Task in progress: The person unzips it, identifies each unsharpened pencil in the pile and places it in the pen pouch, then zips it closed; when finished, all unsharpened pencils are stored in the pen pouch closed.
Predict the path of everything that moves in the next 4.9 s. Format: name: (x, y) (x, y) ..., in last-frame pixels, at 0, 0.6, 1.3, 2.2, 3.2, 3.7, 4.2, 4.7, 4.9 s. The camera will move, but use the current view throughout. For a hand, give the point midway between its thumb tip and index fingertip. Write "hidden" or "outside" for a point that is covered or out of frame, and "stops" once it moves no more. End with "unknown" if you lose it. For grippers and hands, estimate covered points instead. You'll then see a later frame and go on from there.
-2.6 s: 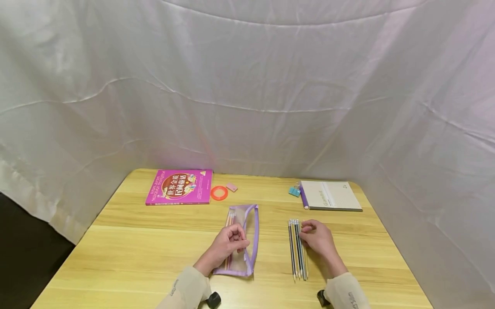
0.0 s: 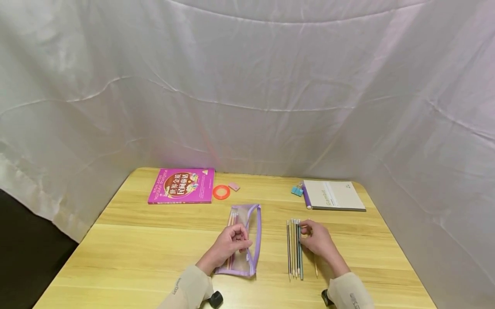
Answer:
blue-green striped pencil: (300, 250) (301, 249) (305, 243) (264, 230) (253, 237) (251, 240) (248, 234) (242, 234) (242, 233)
left hand: (250, 242) (250, 242) (250, 242) (252, 242) (252, 242) (251, 241) (246, 235) (242, 233) (241, 231)
right hand: (302, 233) (301, 234) (304, 222) (270, 212) (255, 225) (254, 225) (263, 218) (260, 219) (259, 217)

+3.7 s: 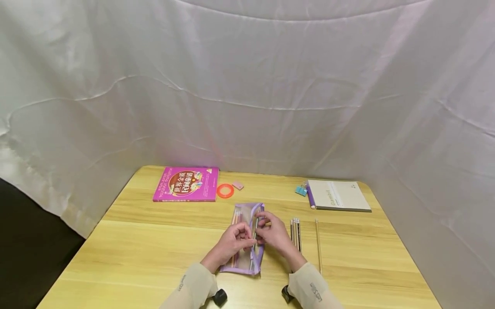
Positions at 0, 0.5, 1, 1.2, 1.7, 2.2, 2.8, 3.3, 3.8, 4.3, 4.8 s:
clear pen pouch with purple zipper: (244, 239) (245, 236) (245, 234) (245, 232) (246, 230) (249, 228) (254, 222) (251, 221) (251, 222) (253, 218) (256, 216)
blue-green striped pencil: (254, 239) (251, 233) (245, 233) (245, 232) (245, 229) (249, 230) hidden hidden hidden hidden hidden
left hand: (254, 240) (249, 234) (245, 232) (244, 230) (243, 226) (244, 223) (240, 239) (227, 221) stops
right hand: (257, 224) (267, 218) (263, 218) (262, 216) (261, 213) (266, 209) (268, 208) (261, 212) (253, 216) (247, 219) (229, 228)

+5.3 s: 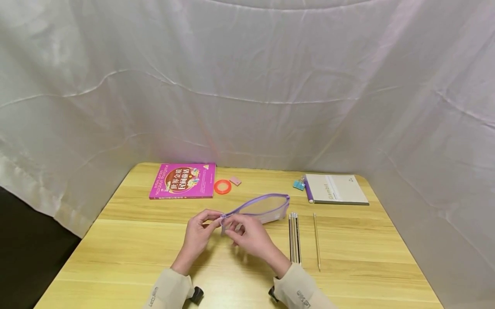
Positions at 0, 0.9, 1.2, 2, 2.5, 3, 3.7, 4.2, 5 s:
clear pen pouch with purple zipper: (256, 213) (256, 212) (253, 214) (246, 221) (246, 220) (246, 220) (242, 221) stops
left hand: (225, 217) (225, 217) (222, 216) (216, 213) (209, 211) (210, 212) (208, 217) (211, 224) (211, 230)
right hand: (226, 229) (232, 226) (240, 224) (266, 223) (291, 217) (289, 214) (280, 229) (275, 228) (274, 235)

